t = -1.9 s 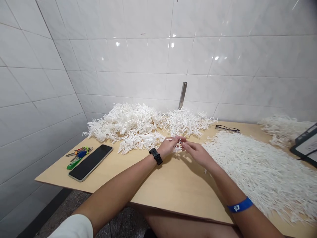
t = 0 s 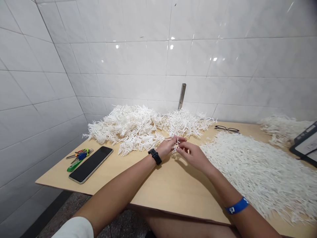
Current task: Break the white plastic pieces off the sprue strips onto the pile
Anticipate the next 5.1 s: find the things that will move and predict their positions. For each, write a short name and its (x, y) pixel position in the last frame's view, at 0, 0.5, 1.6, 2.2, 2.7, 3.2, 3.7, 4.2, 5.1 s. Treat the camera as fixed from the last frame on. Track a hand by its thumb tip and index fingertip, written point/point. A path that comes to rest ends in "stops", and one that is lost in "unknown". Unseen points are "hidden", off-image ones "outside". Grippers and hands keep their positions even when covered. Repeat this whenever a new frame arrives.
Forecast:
white branching plastic sprue strip: (176, 145) (176, 144) (165, 138) (165, 138) (165, 139) (163, 141) (168, 141) (169, 142) (176, 143)
left hand: (178, 135)/(185, 141) (179, 135)/(182, 143) (174, 136)/(176, 140) (171, 134)/(174, 136) (173, 136)/(176, 138) (175, 138)/(177, 140) (177, 140)/(177, 143) (178, 140)/(177, 144) (181, 139)/(188, 143)
right hand: (178, 149)/(179, 153) (181, 147)/(187, 159) (205, 145)/(197, 140) (186, 149)/(186, 146) (193, 144)/(196, 140) (186, 145)/(184, 141) (180, 150)/(176, 150) (181, 149)/(177, 150) (182, 144)/(181, 147)

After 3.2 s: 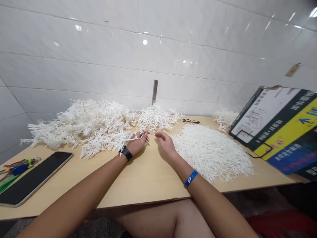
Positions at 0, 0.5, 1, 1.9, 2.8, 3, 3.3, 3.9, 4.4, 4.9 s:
white branching plastic sprue strip: (136, 137) (140, 136) (141, 137) (148, 138) (149, 138) (141, 135) (136, 132) (151, 137) (147, 137) (142, 133)
left hand: (147, 133)/(149, 134) (149, 134)/(149, 138) (150, 134)/(150, 139) (152, 133)/(159, 137) (152, 133)/(156, 136) (146, 129)/(148, 134) (141, 125)/(146, 130) (153, 132)/(160, 131) (149, 129)/(153, 136) (142, 126)/(152, 129)
right hand: (158, 139)/(155, 135) (152, 144)/(148, 144) (153, 143)/(149, 144) (153, 138)/(152, 141) (149, 141)/(152, 147) (148, 146)/(153, 152) (158, 142)/(156, 144) (149, 139)/(151, 147) (147, 147)/(152, 153) (167, 142)/(165, 143)

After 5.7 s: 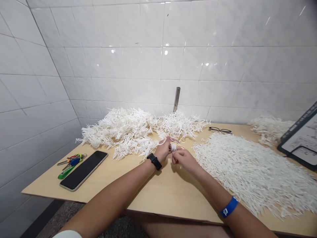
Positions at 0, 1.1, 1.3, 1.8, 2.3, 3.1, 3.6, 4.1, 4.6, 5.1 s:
white branching plastic sprue strip: (169, 144) (169, 143) (169, 143) (166, 140) (169, 143) (163, 140) (170, 143) (177, 146) (177, 146) (176, 149)
left hand: (168, 134)/(176, 140) (174, 137)/(178, 145) (170, 136)/(174, 145) (168, 133)/(175, 141) (174, 138)/(178, 146) (170, 135)/(175, 142) unknown
right hand: (170, 154)/(174, 165) (174, 152)/(176, 159) (173, 157)/(174, 163) (185, 152)/(183, 144) (172, 152)/(177, 160) (195, 151)/(190, 150) (181, 147)/(178, 136) (182, 145)/(183, 146) (180, 144)/(177, 139) (178, 150)/(178, 152)

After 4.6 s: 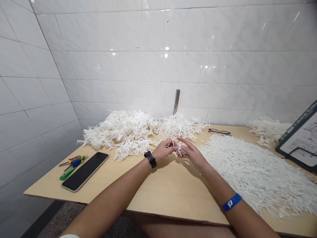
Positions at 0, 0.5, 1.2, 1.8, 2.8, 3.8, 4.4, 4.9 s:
white branching plastic sprue strip: (177, 147) (176, 151) (176, 154) (169, 144) (174, 154) (174, 150) (164, 143) (166, 140)
small bunch of white plastic pieces: hidden hidden hidden (185, 148) (177, 153) (175, 152) (176, 152) (179, 148)
left hand: (180, 148)/(177, 149) (178, 148)/(175, 147) (181, 151)/(178, 150) (171, 135)/(170, 141) (180, 145)/(187, 149) (178, 140)/(179, 150) (167, 131)/(173, 137) (165, 131)/(169, 131)
right hand: (181, 146)/(177, 140) (178, 151)/(178, 153) (179, 157)/(173, 162) (183, 146)/(182, 154) (173, 154)/(172, 162) (170, 153)/(177, 165) (171, 154)/(175, 163) (177, 149)/(179, 157)

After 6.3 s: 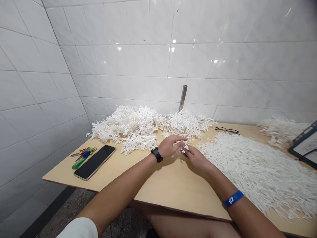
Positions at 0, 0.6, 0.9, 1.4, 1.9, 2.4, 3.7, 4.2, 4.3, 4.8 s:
white branching plastic sprue strip: (181, 145) (181, 154) (178, 158) (180, 182) (181, 173) (182, 169) (175, 178) stops
small bunch of white plastic pieces: (185, 149) (185, 153) (188, 157) (194, 163) (202, 171) (224, 171) hidden hidden hidden hidden
left hand: (184, 142)/(188, 142) (189, 148)/(183, 153) (189, 156)/(181, 156) (199, 175)/(181, 167) (198, 171)/(198, 167) (181, 168)/(172, 171) (206, 178)/(197, 182) unknown
right hand: (182, 150)/(186, 156) (182, 153)/(186, 160) (180, 155)/(189, 164) (190, 174)/(203, 183) (199, 169)/(209, 182) (218, 170)/(229, 180) (212, 184)/(203, 171) unknown

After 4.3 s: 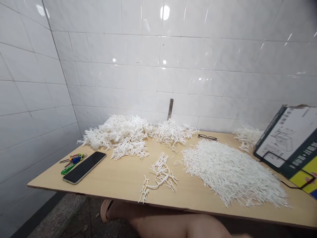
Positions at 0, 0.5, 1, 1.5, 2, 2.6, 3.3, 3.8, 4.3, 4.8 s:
white branching plastic sprue strip: (159, 178) (159, 178) (159, 178) (158, 174) (158, 165) (159, 158) (158, 158) (159, 161) (145, 154) (143, 159)

